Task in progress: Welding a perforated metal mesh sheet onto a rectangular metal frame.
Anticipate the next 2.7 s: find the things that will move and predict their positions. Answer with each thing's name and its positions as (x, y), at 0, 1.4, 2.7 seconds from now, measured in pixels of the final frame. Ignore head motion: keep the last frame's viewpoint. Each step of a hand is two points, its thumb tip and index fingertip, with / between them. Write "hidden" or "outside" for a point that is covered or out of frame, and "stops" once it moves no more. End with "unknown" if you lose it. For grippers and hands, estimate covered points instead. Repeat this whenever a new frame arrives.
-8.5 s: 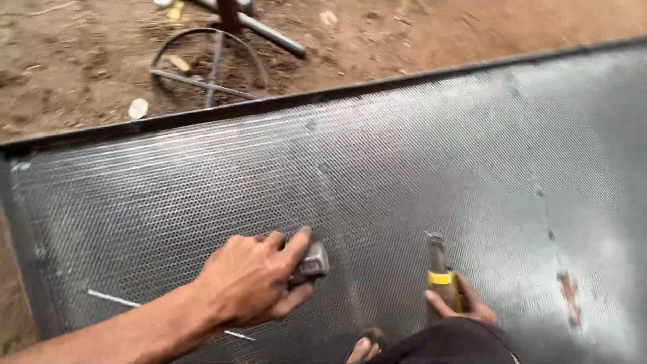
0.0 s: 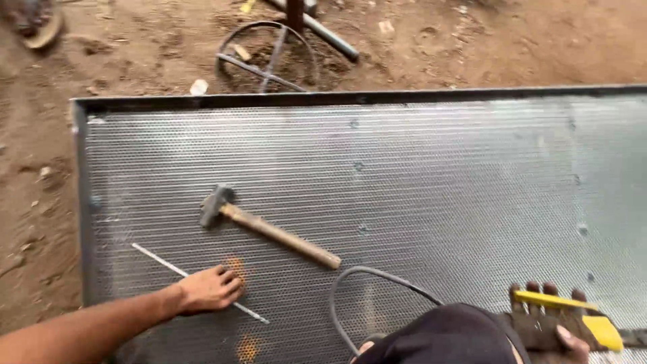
yellow and black electrode holder: (571, 328) (416, 263) (410, 263)
thin welding rod: (200, 283) (310, 185) (302, 176)
left hand: (229, 296)/(239, 286) (354, 200)/(350, 191) (352, 194)/(345, 185)
right hand: outside/(575, 338) (415, 270)/(396, 237) (407, 271)/(387, 238)

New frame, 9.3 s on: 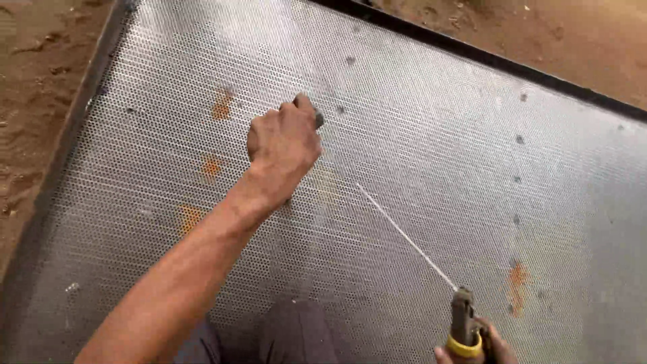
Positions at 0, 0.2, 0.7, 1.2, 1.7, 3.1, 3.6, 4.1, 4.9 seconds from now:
wooden-handled hammer: (311, 120) (315, 107) (326, 109) (333, 110) stops
yellow and black electrode holder: (465, 339) (463, 327) (444, 319) (433, 307) (436, 319) (424, 309) (420, 327) (415, 316) (425, 326)
thin welding rod: (407, 238) (401, 232) (379, 229) (372, 224) (377, 229) (373, 228) (369, 240) (369, 234) (377, 238)
left hand: (306, 130)/(295, 115) (304, 116)/(297, 105) (311, 119)/(299, 98) (315, 113)/(303, 97) (313, 105)/(302, 102) (316, 106)/(302, 103) (312, 106)/(301, 110) (318, 105)/(303, 106) (318, 107)/(304, 103)
right hand: (454, 359)/(478, 338) (443, 332)/(474, 302) (427, 328)/(462, 288) (416, 323)/(416, 302) (414, 331)/(449, 287) (401, 316)/(430, 284) (404, 341)/(437, 296) (399, 324)/(391, 313) (403, 340)/(419, 307)

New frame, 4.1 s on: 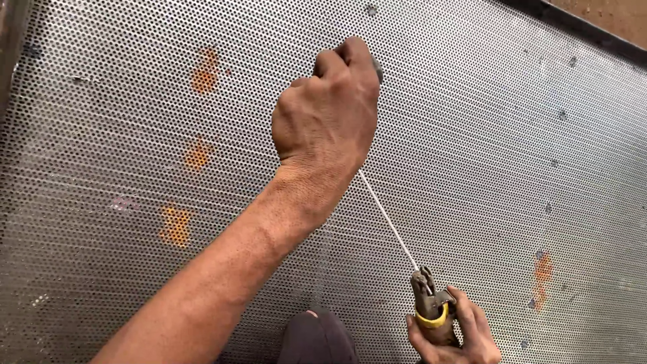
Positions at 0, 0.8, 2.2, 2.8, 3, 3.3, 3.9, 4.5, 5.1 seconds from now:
yellow and black electrode holder: (434, 314) (439, 319) (443, 308) (436, 305) (445, 298) (430, 315) (425, 311) stops
thin welding rod: (388, 218) (394, 219) (399, 208) (392, 212) (399, 208) (387, 221) (381, 220) stops
left hand: (358, 61)/(334, 61) (357, 64)/(336, 56) (344, 57)/(329, 63) (344, 62)/(328, 58) (342, 59)/(328, 63) (348, 60)/(328, 56) (336, 60)/(321, 59) (340, 63)/(324, 62) (339, 68)/(325, 66)
right hand: (413, 318)/(409, 311) (413, 329)/(436, 301) (417, 316)/(448, 287) (415, 313)/(441, 289) (418, 308)/(436, 291) (409, 322)/(450, 288) (402, 321)/(445, 283) stops

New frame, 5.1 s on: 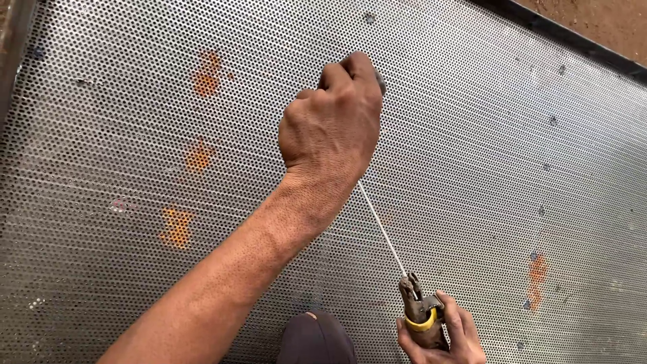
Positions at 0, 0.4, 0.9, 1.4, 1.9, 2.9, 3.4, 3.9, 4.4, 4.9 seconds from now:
wooden-handled hammer: (381, 85) (381, 83) (379, 87) (382, 88) (386, 84) (391, 80) stops
yellow and black electrode holder: (422, 317) (421, 316) (425, 321) (422, 323) (420, 318) (437, 330) (415, 318) (421, 319) (416, 315) (434, 305)
thin welding rod: (382, 227) (381, 227) (385, 228) (382, 230) (384, 227) (399, 223) (381, 233) (385, 228) (383, 228) (396, 216)
left hand: (351, 74)/(337, 70) (356, 73)/(337, 69) (351, 78)/(337, 74) (352, 80)/(340, 74) (362, 72)/(342, 74) (366, 65)/(347, 68) (366, 67)/(348, 73) (367, 67)/(351, 66) (369, 65)/(352, 66) (361, 62)/(350, 72)
right hand: (399, 323)/(441, 290) (399, 321)/(441, 290) (401, 328)/(445, 293) (401, 330)/(445, 295) (397, 322)/(441, 291) (419, 332)/(426, 316) (402, 313)/(396, 309) (400, 318)/(426, 300) (398, 310)/(404, 303) (418, 310)/(454, 282)

